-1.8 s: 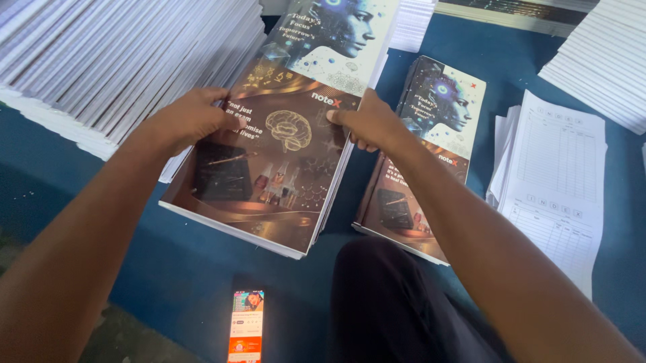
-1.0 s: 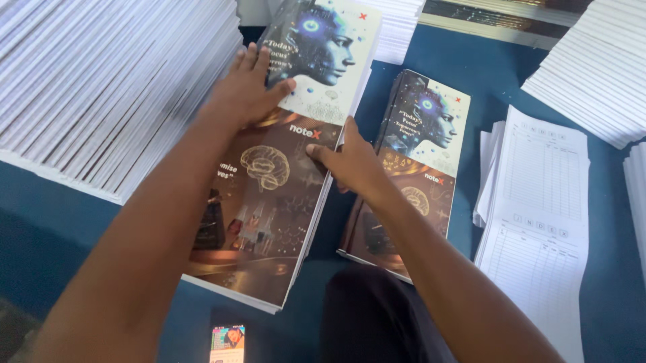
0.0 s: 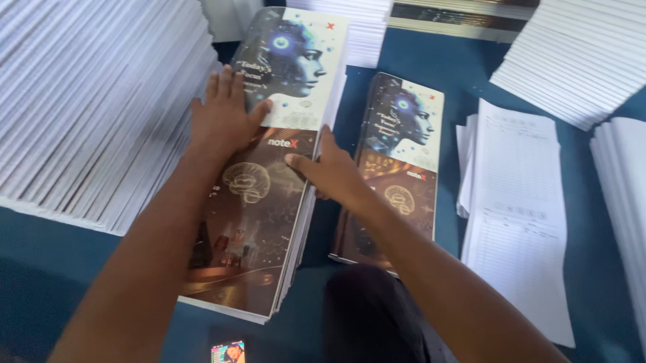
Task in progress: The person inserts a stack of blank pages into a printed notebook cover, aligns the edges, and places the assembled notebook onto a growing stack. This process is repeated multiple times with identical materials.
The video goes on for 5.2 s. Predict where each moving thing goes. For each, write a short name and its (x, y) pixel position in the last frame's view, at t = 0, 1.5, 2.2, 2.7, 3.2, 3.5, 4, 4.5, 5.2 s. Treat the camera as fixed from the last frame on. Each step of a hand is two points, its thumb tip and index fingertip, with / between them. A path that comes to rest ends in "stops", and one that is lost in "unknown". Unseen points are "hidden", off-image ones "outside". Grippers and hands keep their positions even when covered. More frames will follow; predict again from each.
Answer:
notebook with printed noteX cover: (262, 144) (268, 130) (268, 130) (268, 130) (268, 130) (268, 130) hidden hidden hidden
folded white index sheet: (519, 208) (519, 208) (519, 208) (527, 219) (540, 219) (546, 222) (546, 220) (541, 218) (540, 216)
left hand: (270, 104)/(237, 72) (468, 191)/(468, 190) (461, 277)/(462, 260) (463, 322)/(463, 265) (478, 319)/(465, 262) (521, 323)/(503, 278) (514, 296)/(508, 290) (508, 293)/(496, 289) (514, 293)/(495, 290)
right hand: (289, 157)/(325, 128) (537, 241)/(547, 232) (526, 290)/(549, 278) (538, 285)/(542, 280) (553, 275)/(543, 278) (541, 267)/(534, 274) (536, 264)/(531, 274) (535, 266)/(533, 275) (538, 274)/(547, 263)

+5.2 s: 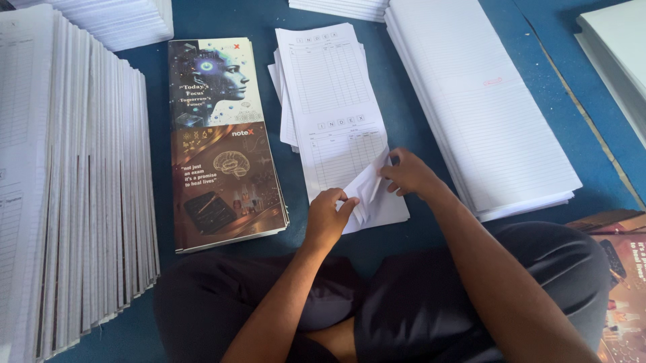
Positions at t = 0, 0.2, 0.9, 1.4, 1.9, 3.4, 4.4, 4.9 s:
left hand: (358, 200)/(346, 204) (357, 200)/(345, 205) (355, 196)/(345, 201) (329, 183)/(323, 192) (264, 182)/(251, 169) (273, 188)/(267, 177) (266, 204)/(254, 190) (268, 192)/(256, 188)
right hand: (380, 173)/(391, 159) (384, 173)/(391, 156) (385, 171)/(391, 174) (388, 168)/(399, 172) (401, 156)/(409, 162) (411, 158)/(423, 153) (415, 161)/(415, 162) (410, 164)/(417, 162)

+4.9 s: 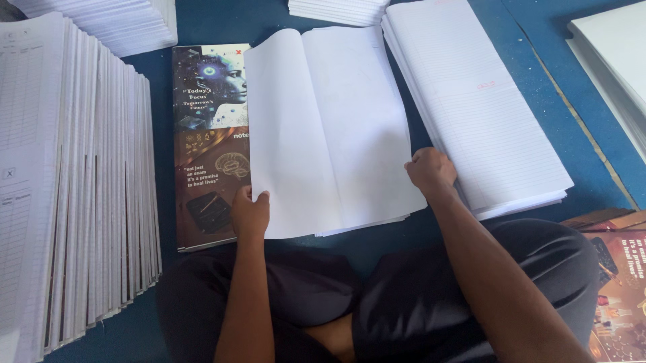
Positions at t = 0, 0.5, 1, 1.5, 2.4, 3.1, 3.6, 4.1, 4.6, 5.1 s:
left hand: (266, 193)/(255, 189) (264, 201)/(256, 192) (262, 193)/(253, 190) (264, 197)/(254, 193) (262, 195)/(258, 191) (260, 199)/(251, 192) (258, 193)/(241, 181) (272, 185)/(259, 173) (276, 185)/(266, 171) (326, 183)/(325, 169)
right hand: (407, 166)/(414, 164) (407, 169)/(414, 165) (415, 166)/(415, 165) (412, 167)/(412, 158) (404, 167)/(410, 164) (408, 170)/(419, 170) (411, 150)/(423, 148) (444, 166)/(466, 137) (447, 161)/(467, 141) (434, 158)/(452, 146)

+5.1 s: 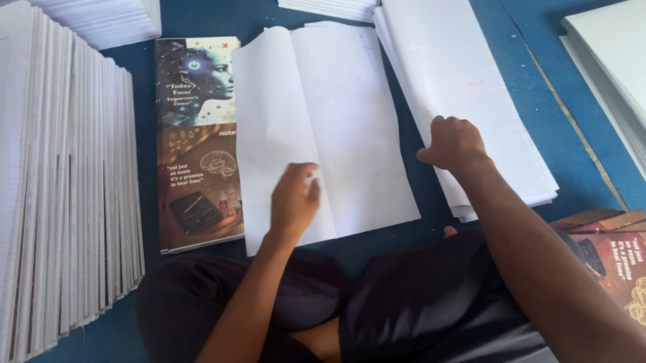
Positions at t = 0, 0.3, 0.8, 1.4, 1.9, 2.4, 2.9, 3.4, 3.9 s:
bundle of ruled pages: (463, 95) (463, 96) (462, 97) (458, 99) (442, 101) (437, 105) (432, 98) (406, 102) (394, 107)
left hand: (316, 181)/(315, 167) (346, 183)/(348, 185) (368, 173)/(372, 177) (433, 157)/(430, 173) (404, 161)/(405, 170) (384, 165)/(384, 173) (335, 171)/(337, 172) (280, 185)/(237, 175) (264, 195)/(236, 174)
right hand: (426, 157)/(444, 145) (423, 159)/(444, 140) (463, 129)/(489, 123) (482, 130)/(514, 125) (461, 119)/(491, 140) (458, 112)/(471, 118) (457, 106)/(466, 97) (426, 107)/(432, 92) (416, 114)/(424, 98)

